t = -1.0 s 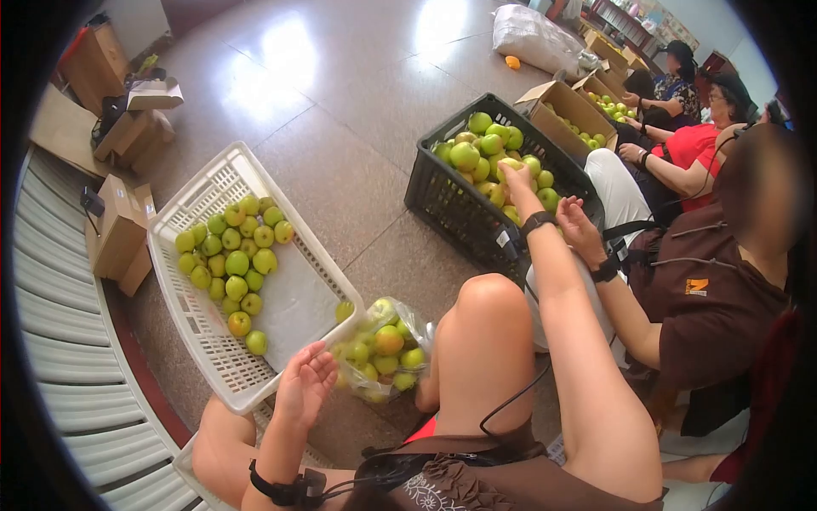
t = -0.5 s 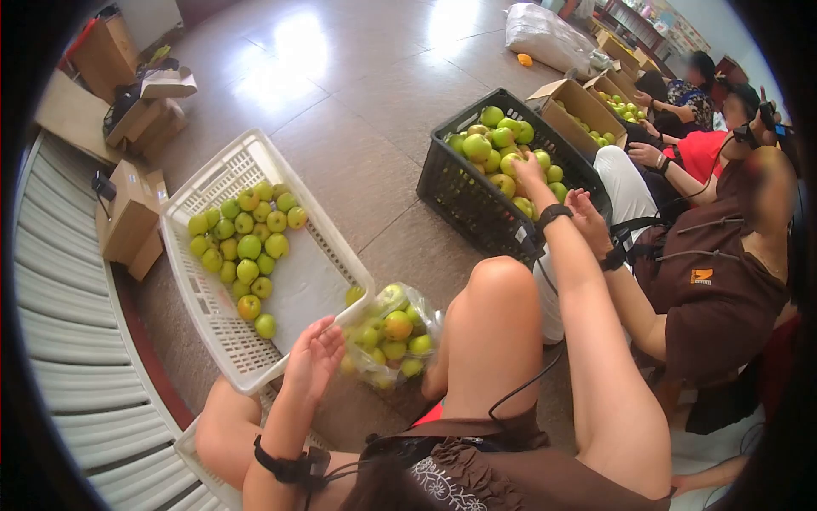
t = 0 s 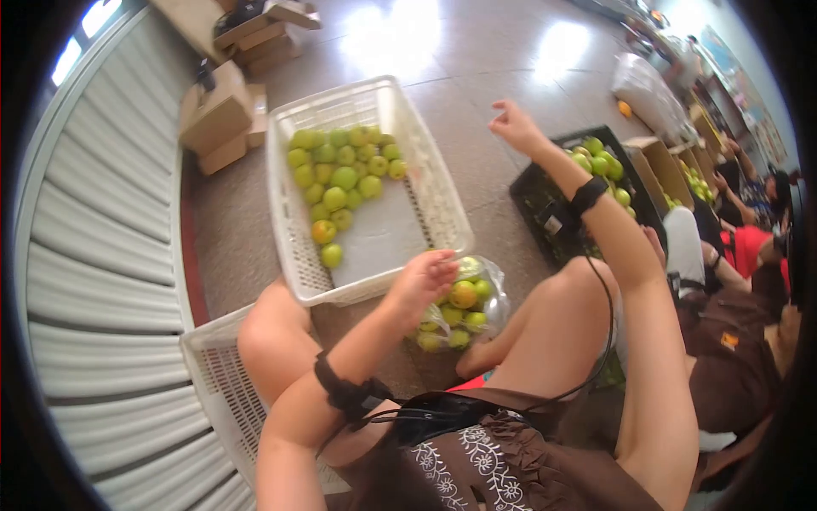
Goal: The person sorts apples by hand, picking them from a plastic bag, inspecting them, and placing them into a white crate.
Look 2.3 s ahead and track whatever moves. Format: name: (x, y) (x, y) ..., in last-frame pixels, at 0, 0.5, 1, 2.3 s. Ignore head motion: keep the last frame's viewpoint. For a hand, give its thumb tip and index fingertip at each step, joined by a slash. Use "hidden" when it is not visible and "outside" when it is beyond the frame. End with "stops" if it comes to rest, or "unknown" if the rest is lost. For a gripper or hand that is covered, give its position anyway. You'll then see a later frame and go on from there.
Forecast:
large yellow-green apple: (334, 199) (334, 199) (329, 195) (410, 244)
left hand: (439, 254)/(450, 252) (395, 242)/(392, 223) (397, 239)/(387, 224) (374, 225)/(429, 235)
right hand: (490, 125)/(495, 107) (351, 195)/(342, 184) (332, 199)/(323, 184) (482, 222)/(461, 249)

